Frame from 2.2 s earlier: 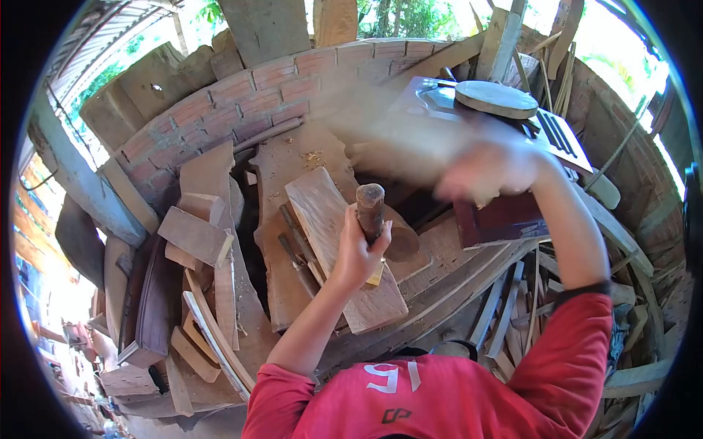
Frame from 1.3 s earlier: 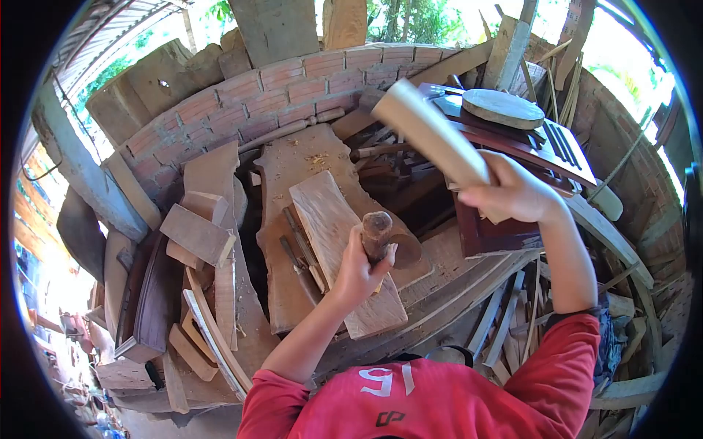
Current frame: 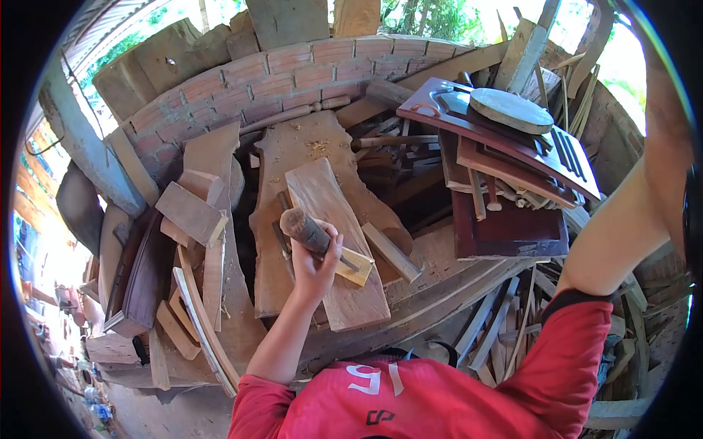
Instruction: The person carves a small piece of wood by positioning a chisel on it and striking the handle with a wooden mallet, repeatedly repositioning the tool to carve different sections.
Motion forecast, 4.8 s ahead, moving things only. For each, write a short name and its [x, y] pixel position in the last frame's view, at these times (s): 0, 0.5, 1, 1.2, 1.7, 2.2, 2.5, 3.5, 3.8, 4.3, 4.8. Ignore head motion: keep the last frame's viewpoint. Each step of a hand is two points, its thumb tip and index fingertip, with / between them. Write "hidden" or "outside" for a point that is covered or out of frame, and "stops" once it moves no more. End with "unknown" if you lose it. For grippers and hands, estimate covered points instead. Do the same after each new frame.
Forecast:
wooden-handled chisel: [320, 244] [317, 234] [312, 229] [314, 229] [318, 236] [288, 247] [246, 280] [267, 300] [282, 295] [286, 297] [282, 286]
rectangular wooden mallet stick: [391, 251] [391, 251] [391, 251] [391, 251] [391, 251] [391, 251] [391, 251] [378, 245] stops
small yellowish wood block: [353, 267] [353, 267] [353, 267] [353, 267] [353, 267] [353, 267] [353, 267] [353, 267] [353, 267] [344, 265] [340, 258]
left hand: [338, 238]/[324, 229] [333, 228]/[317, 217] [326, 222]/[310, 210] [327, 223]/[312, 211] [333, 229]/[317, 219] [286, 233]/[270, 224] [211, 276]/[213, 273] [233, 326]/[247, 313] [243, 306]/[257, 301] [258, 303]/[260, 297] [267, 287]/[260, 281]

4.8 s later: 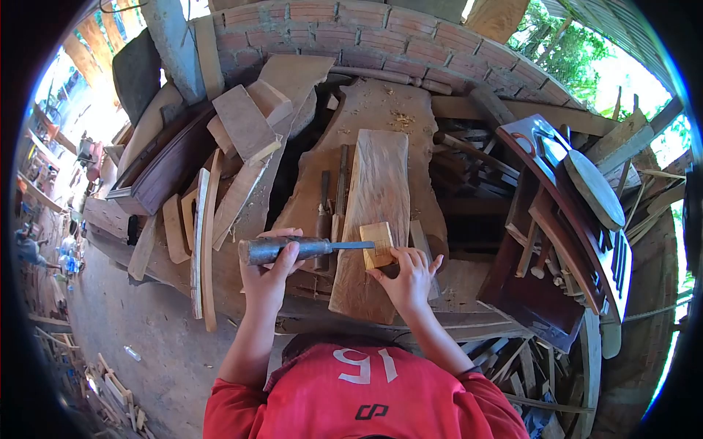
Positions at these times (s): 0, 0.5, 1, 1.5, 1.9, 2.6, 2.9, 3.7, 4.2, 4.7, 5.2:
wooden-handled chisel: [308, 248] [320, 228] [327, 226] [326, 225] [323, 223] [323, 222] [326, 222] [355, 218] [354, 208] [360, 207] [362, 204]
rectangular wooden mallet stick: [423, 252] [423, 252] [423, 252] [423, 252] [423, 252] [423, 252] [422, 255] [341, 177] [361, 60] [364, 86] [374, 102]
left hand: [290, 243]/[286, 231] [317, 221]/[306, 205] [279, 197]/[303, 212] [269, 207]/[302, 214] [266, 197]/[298, 207] [304, 185]/[311, 204] [337, 191]/[328, 202] [370, 187]/[358, 188] [381, 203]/[372, 194] [387, 207]/[387, 195] [388, 201]/[386, 190]
right hand: [373, 272]/[394, 254] [373, 272]/[395, 253] [372, 271]/[395, 254] [372, 270]/[395, 254] [373, 270]/[396, 255] [390, 267]/[408, 249] [416, 282]/[439, 264] [400, 218]/[393, 159] [437, 117]/[438, 66] [408, 190]/[416, 132] [445, 164]/[449, 92]

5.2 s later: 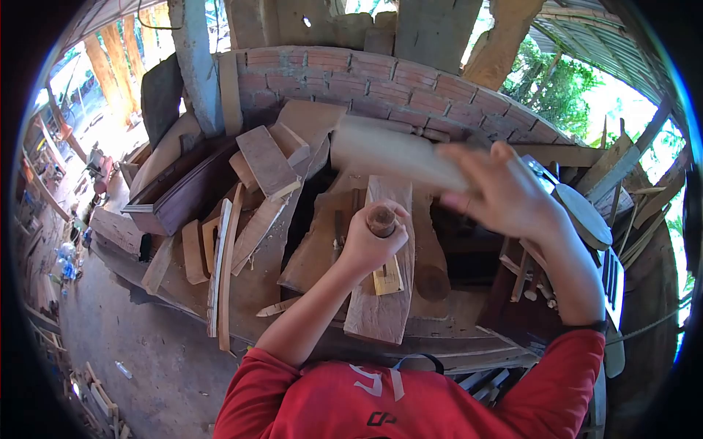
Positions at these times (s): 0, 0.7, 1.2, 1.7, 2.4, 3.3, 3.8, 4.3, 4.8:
wooden-handled chisel: [382, 233] [380, 233] [383, 242] [381, 233] [382, 230] [382, 233] [382, 232] [359, 237] [328, 264]
rectangular wooden mallet stick: [401, 156] [422, 101] [398, 199] [425, 117] [487, 99] [422, 191] [442, 132] [394, 236] [395, 236]
left hand: [403, 230]/[401, 221] [401, 230]/[403, 220] [401, 229]/[403, 222] [403, 230]/[404, 222] [403, 230]/[404, 222] [401, 230]/[404, 220] [403, 230]/[406, 223] [380, 230]/[382, 221] [302, 256]/[306, 248]
right hand: [447, 197]/[449, 149] [459, 172]/[464, 126] [435, 240]/[433, 191] [449, 201]/[450, 157] [475, 166]/[470, 153] [446, 224]/[459, 183] [449, 192]/[462, 168] [390, 264]/[412, 251] [388, 266]/[415, 249]

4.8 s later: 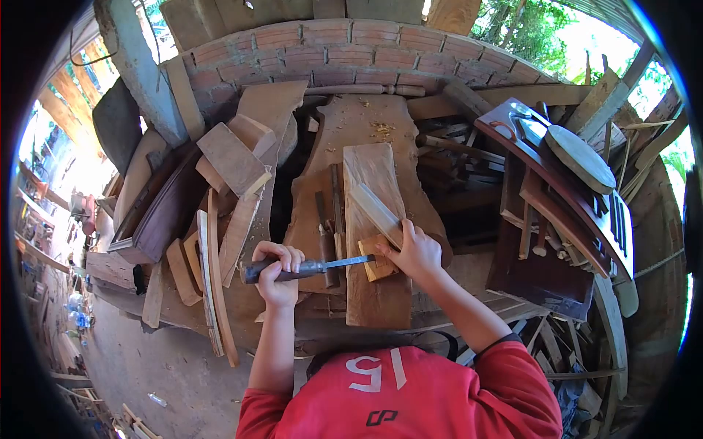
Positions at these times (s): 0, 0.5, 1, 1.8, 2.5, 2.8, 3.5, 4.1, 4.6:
wooden-handled chisel: [308, 267] [303, 269] [310, 266] [317, 257] [320, 259] [324, 260] [326, 253] [326, 251] [328, 246]
rectangular wooden mallet stick: [379, 216] [380, 216] [381, 216] [381, 216] [291, 219] [247, 244] [149, 143] [183, 51] [219, 179]
left hand: [277, 265]/[280, 255] [259, 266]/[267, 257] [267, 261]/[277, 255] [297, 237]/[295, 240] [316, 231]/[303, 236] [322, 234]/[314, 236] [329, 226]/[317, 231] [332, 226]/[323, 214] [338, 226]/[334, 214]
right hand: [379, 247]/[406, 223] [380, 247]/[408, 225] [381, 246]/[408, 225] [380, 247]/[407, 224] [333, 227]/[319, 181] [275, 249]/[273, 186] [211, 211]/[220, 133] [248, 106]/[288, 65] [298, 204]/[316, 156]

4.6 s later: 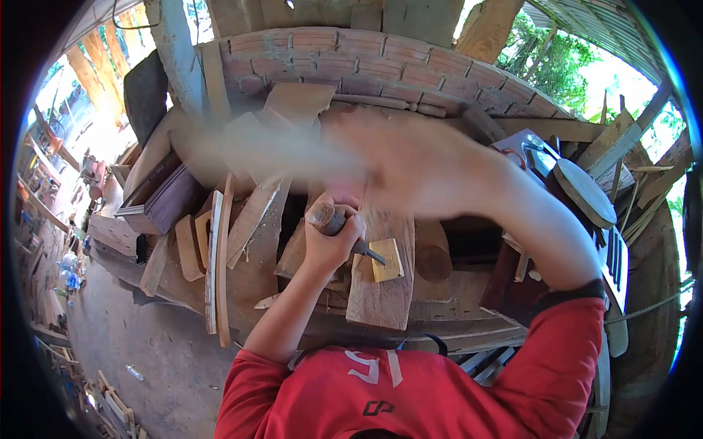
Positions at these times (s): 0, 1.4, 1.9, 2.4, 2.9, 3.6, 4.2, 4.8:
wooden-handled chisel: [345, 235] [330, 239] [325, 247] [323, 250] [343, 237] [340, 240] [351, 232] [382, 220]
rectangular wooden mallet stick: [269, 151] [397, 227] [400, 228] [402, 228] hidden hidden [400, 228] [390, 141]
left hand: [357, 218]/[355, 207] [315, 213]/[313, 206] [281, 225]/[299, 227] [257, 229]/[287, 232] [299, 202]/[316, 210] [299, 204]/[316, 213] [357, 201]/[347, 206] [409, 219]/[397, 219]
right hand: [337, 183]/[354, 149] [393, 262]/[419, 237] stops

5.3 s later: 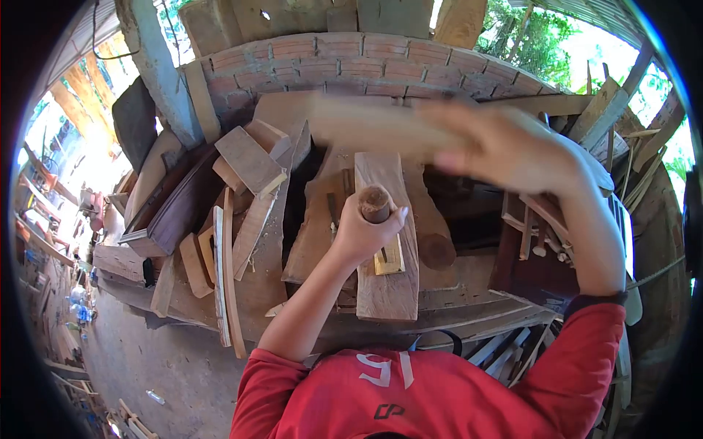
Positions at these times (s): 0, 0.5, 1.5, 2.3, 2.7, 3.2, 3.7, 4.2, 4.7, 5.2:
wooden-handled chisel: [377, 216] [378, 217] [378, 214] [372, 219] [367, 216] [342, 233] [324, 253] [337, 226] [342, 232] [342, 233]
rectangular wooden mallet stick: [384, 126] [530, 45] [470, 54] [380, 184] [430, 187] [399, 224] stops
left hand: [403, 208]/[389, 213] [405, 214]/[392, 217] [403, 212]/[392, 215] [400, 205]/[392, 206] [393, 213]/[379, 215] [354, 219]/[340, 218] [287, 234]/[288, 241] [313, 204]/[307, 197] [321, 213]/[309, 198] [322, 216]/[308, 204]
right hand: [439, 162]/[435, 109] [515, 98]/[483, 83] [464, 165]/[452, 118] [430, 220]/[427, 176] [438, 216]/[447, 204] [399, 253]/[420, 234] [399, 251]/[422, 232] [400, 251]/[422, 231] stops

